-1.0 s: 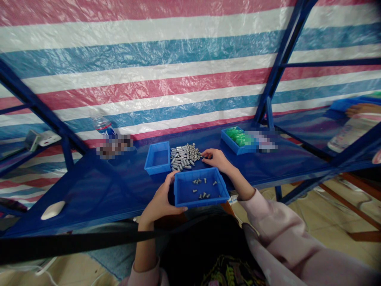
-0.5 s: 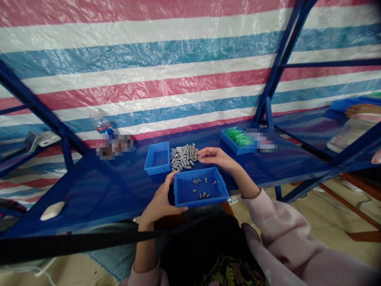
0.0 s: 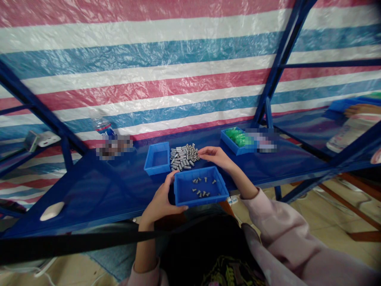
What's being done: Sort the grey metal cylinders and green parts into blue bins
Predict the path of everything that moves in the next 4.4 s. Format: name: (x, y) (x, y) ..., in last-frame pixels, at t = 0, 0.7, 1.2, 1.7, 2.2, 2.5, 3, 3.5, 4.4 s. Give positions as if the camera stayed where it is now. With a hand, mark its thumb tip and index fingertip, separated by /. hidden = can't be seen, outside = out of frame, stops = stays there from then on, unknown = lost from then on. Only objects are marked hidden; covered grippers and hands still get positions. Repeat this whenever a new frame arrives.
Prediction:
small grey metal cylinder: hidden (202, 157) (202, 156) (198, 165) (202, 179) stops
right hand: (200, 157)/(197, 154) (205, 158)/(199, 155) (204, 157)/(201, 154) (202, 169)/(196, 162) (199, 156)/(197, 155) (200, 157)/(196, 153) (199, 162)/(196, 158) (199, 162)/(198, 162) (203, 151)/(200, 151)

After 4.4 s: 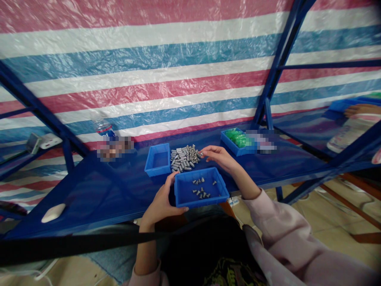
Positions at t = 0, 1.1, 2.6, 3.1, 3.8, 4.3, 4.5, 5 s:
small grey metal cylinder: hidden hidden (201, 160) (201, 158) (203, 158) (204, 158) (203, 157) (199, 168)
right hand: (203, 153)/(200, 152) (199, 160)/(196, 160) (202, 161)/(201, 160) (202, 162)/(199, 156) (205, 161)/(202, 157) (205, 160)/(201, 156) (204, 159)/(201, 156) (203, 173)/(196, 166)

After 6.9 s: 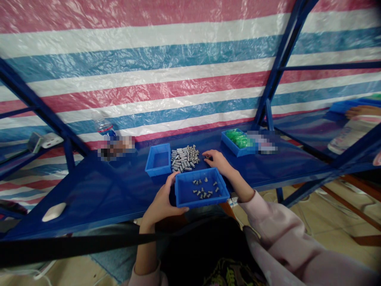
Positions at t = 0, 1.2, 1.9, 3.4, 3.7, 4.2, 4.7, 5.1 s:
small grey metal cylinder: (204, 158) (199, 164) (198, 167) hidden hidden hidden hidden hidden
right hand: (205, 160)/(201, 155) (203, 168)/(198, 161) (202, 169)/(196, 164) (201, 158)/(197, 156) (201, 159)/(197, 157) (202, 159)/(199, 159) (203, 159)/(200, 158) (199, 157)/(197, 153)

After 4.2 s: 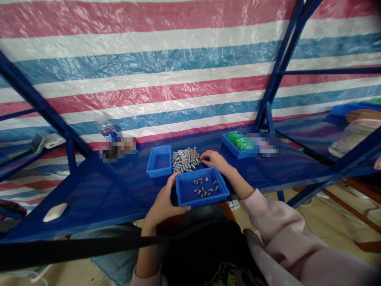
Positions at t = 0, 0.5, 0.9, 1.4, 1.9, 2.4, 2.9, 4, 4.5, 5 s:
small grey metal cylinder: (201, 159) (202, 159) (199, 156) (199, 171) hidden hidden hidden hidden hidden hidden
small grey metal cylinder: hidden hidden hidden hidden hidden hidden (202, 159) (201, 156) (200, 169) hidden
right hand: (203, 161)/(200, 161) (204, 161)/(201, 160) (200, 159)/(198, 155) (203, 173)/(195, 167) (200, 158)/(197, 154) (206, 160)/(196, 153) (204, 160)/(201, 159) (201, 158)/(200, 155) (203, 173)/(197, 167) (200, 159)/(196, 158)

